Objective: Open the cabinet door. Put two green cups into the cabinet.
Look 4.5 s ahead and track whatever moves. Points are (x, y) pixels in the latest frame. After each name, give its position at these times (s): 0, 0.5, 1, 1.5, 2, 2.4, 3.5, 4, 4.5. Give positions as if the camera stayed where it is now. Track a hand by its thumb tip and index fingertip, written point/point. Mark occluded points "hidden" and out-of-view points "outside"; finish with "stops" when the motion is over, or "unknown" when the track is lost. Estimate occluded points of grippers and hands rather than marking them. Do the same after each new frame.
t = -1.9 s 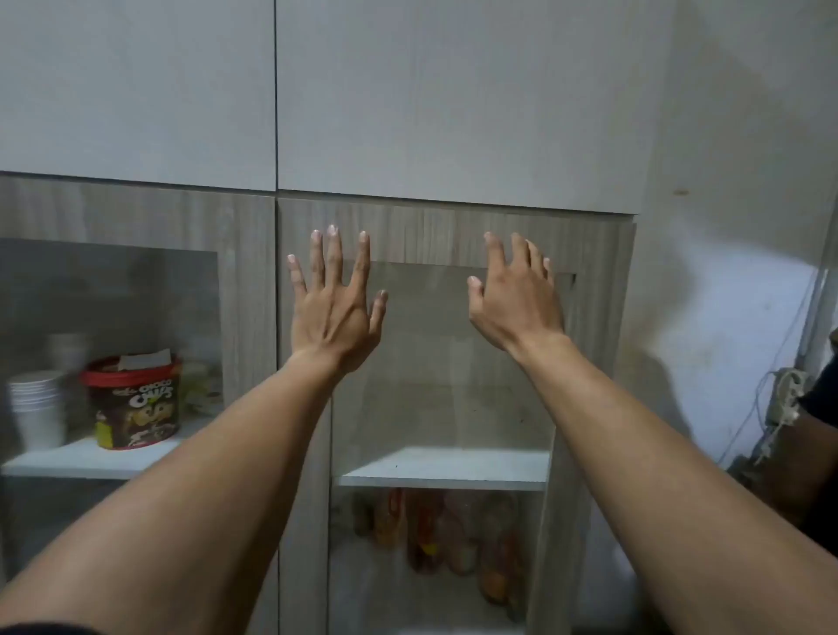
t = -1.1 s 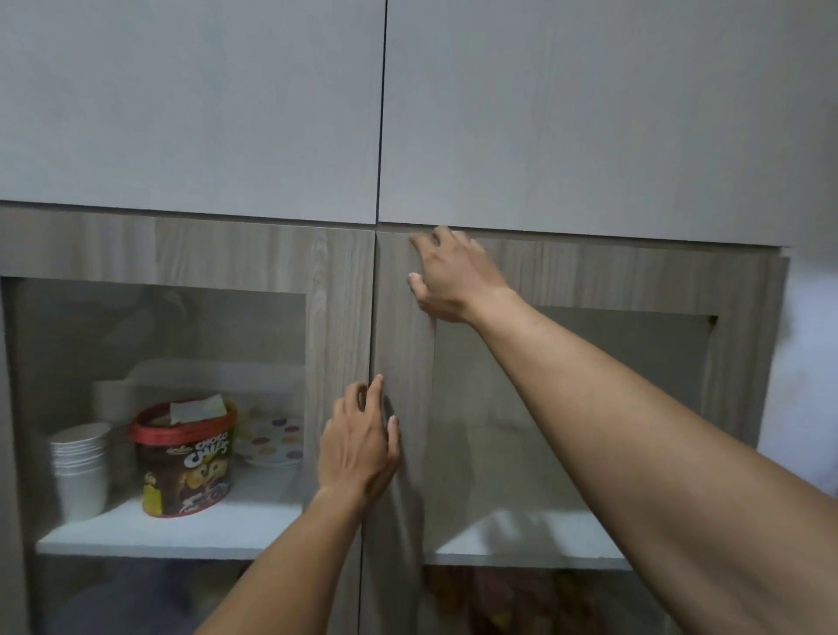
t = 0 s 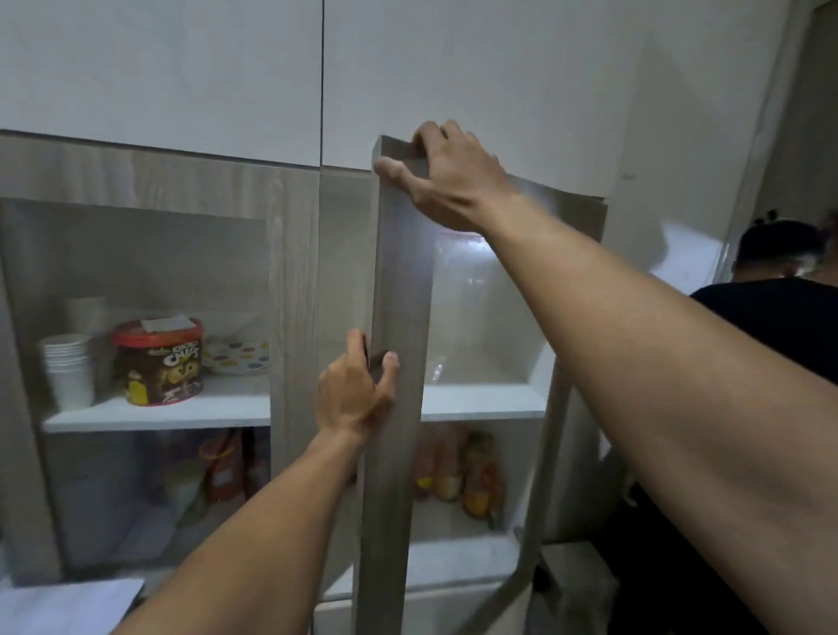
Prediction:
glass-paneled cabinet door: (471, 432) (641, 501) (739, 513) (781, 486) (822, 502) stops
left hand: (390, 351)/(369, 355) (774, 484)/(713, 407) outside outside outside (735, 356)/(705, 295) (63, 415)/(23, 378) outside outside
right hand: (379, 158)/(416, 152) (826, 135)/(777, 153) outside outside outside (831, 284)/(823, 215) (106, 377)/(110, 335) outside outside

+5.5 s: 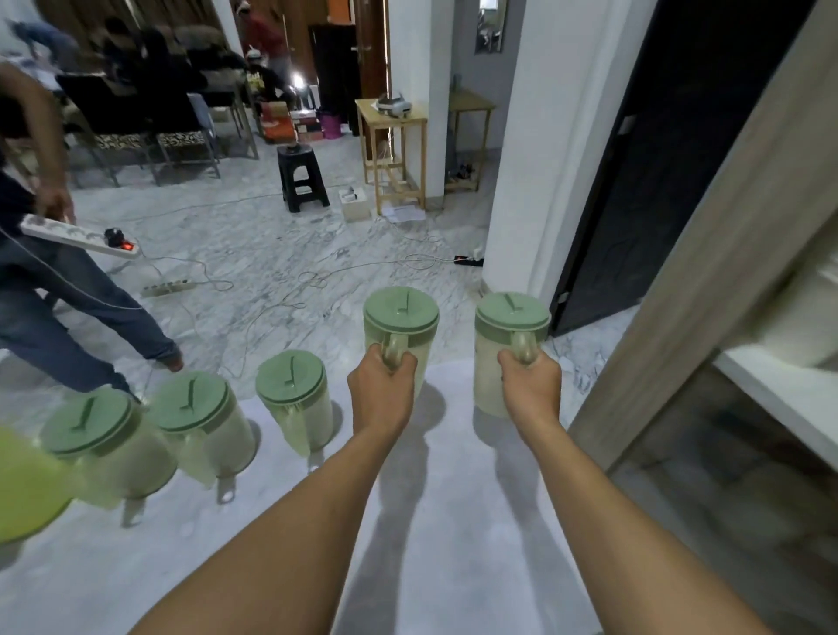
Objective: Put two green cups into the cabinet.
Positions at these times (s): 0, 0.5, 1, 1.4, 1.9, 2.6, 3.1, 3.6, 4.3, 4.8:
green lidded cup: (508, 351) (626, 357) hidden hidden hidden hidden hidden hidden hidden hidden
green lidded cup: (399, 340) (416, 291) hidden hidden hidden hidden hidden hidden hidden hidden
left hand: (404, 354)/(398, 371) (414, 285)/(406, 319) unknown
right hand: (503, 354)/(506, 364) (640, 351)/(631, 370) unknown

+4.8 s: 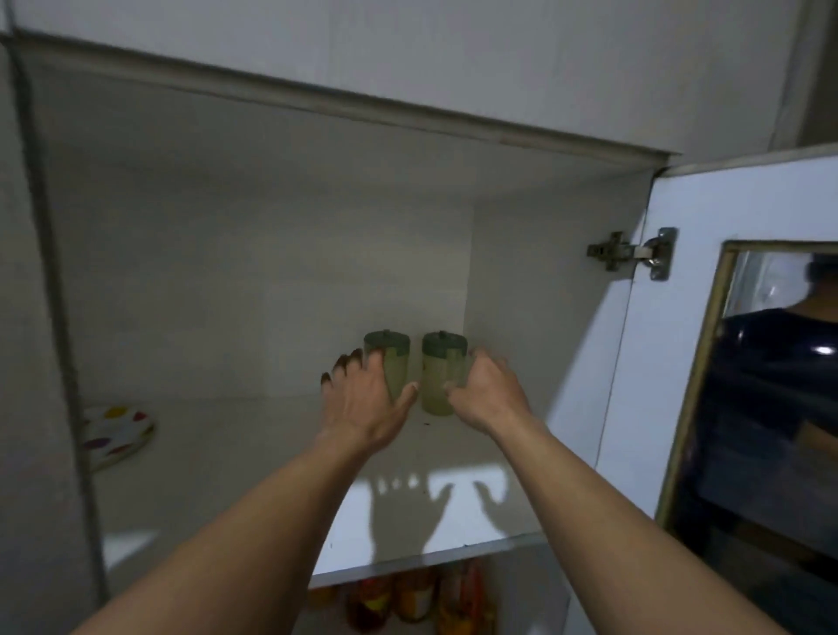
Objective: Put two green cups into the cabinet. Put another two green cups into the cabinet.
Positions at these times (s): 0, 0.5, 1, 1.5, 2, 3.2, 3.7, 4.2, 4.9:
left hand: (417, 377)/(379, 346) (186, 423)/(134, 348) unknown
right hand: (447, 383)/(467, 362) (279, 391)/(329, 329) unknown

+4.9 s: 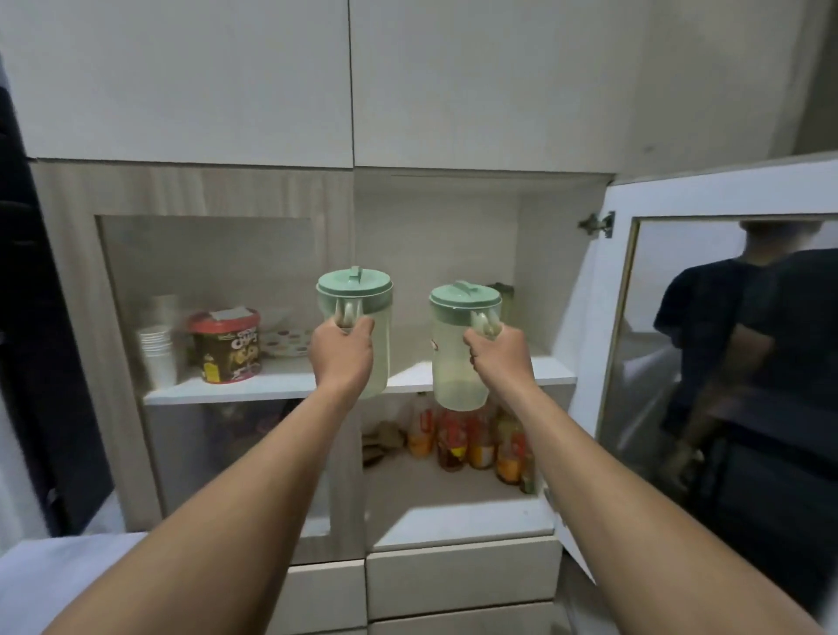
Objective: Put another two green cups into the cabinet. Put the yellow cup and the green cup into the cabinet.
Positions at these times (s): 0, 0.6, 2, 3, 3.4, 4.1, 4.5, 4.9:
green lidded cup: (462, 346) (534, 337) (440, 310) (426, 307) stops
green lidded cup: (356, 330) (451, 315) (403, 307) stops
left hand: (364, 318)/(370, 330) (459, 305)/(461, 314) (410, 299)/(410, 305) (413, 302)/(387, 308) (427, 290)/(407, 282) (351, 284)/(336, 272) (135, 351)/(99, 335) outside
right hand: (467, 334)/(471, 346) (542, 328)/(541, 334) (442, 306)/(449, 307) (426, 305)/(442, 303) (438, 298)/(449, 283) (378, 283)/(386, 270) (210, 330)/(218, 305) outside

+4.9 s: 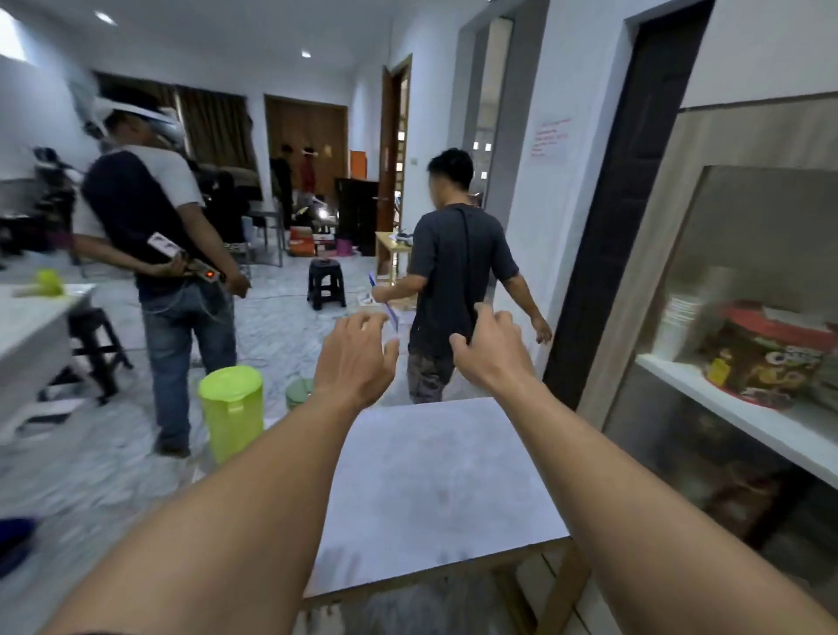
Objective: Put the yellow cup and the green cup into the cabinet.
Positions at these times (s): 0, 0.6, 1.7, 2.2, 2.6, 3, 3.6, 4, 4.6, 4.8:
green lidded cup: (300, 394) (300, 394) (309, 395) (363, 384) (486, 424) (721, 548) hidden hidden hidden outside
large yellow lidded cup: (233, 411) (233, 411) (232, 385) (287, 355) (391, 362) (538, 392) outside outside outside outside
left hand: (394, 336)/(383, 318) (250, 390)/(230, 382) (242, 389)/(239, 398) (294, 355)/(284, 370) (402, 358)/(389, 379) (573, 377)/(549, 407) outside outside outside outside
right hand: (459, 334)/(478, 311) (319, 377)/(329, 357) (306, 401)/(307, 406) (366, 386)/(366, 393) (497, 421)/(494, 429) (764, 545)/(758, 554) unknown

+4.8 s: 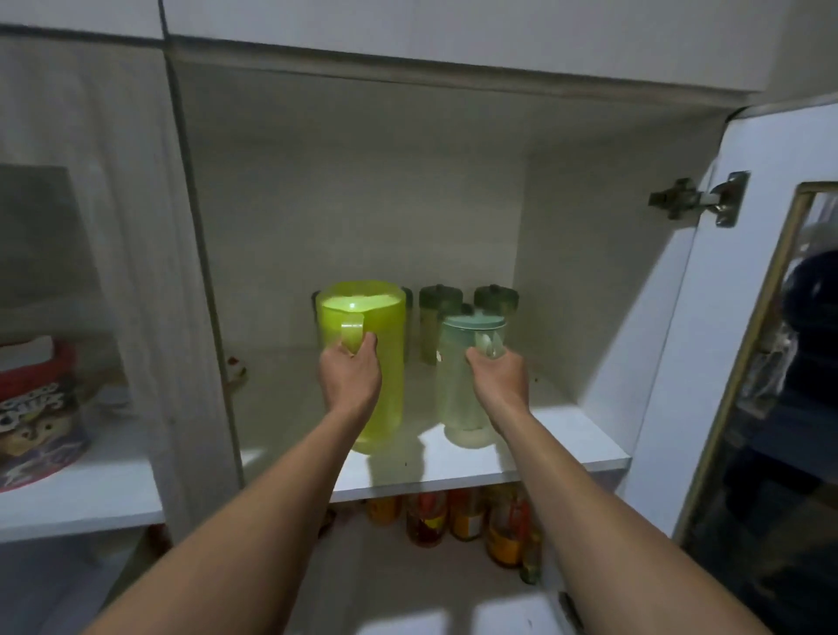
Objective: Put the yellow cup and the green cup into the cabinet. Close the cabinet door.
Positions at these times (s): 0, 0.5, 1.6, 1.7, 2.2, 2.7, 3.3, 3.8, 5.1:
glass-paneled cabinet door: (779, 439) (779, 439) (779, 439) (779, 439) (779, 439) (779, 439) outside outside (458, 425)
green lidded cup: (470, 377) (450, 343) (444, 339) stops
large yellow lidded cup: (363, 364) (382, 328) (361, 334) stops
left hand: (366, 332)/(372, 361) (380, 321)/(382, 343) (414, 290)/(382, 286) (432, 285)/(403, 278) (643, 278)/(612, 254) outside unknown
right hand: (471, 351)/(469, 357) (448, 346)/(449, 350) (463, 324)/(487, 317) (483, 313)/(503, 312) (745, 300)/(777, 247) unknown

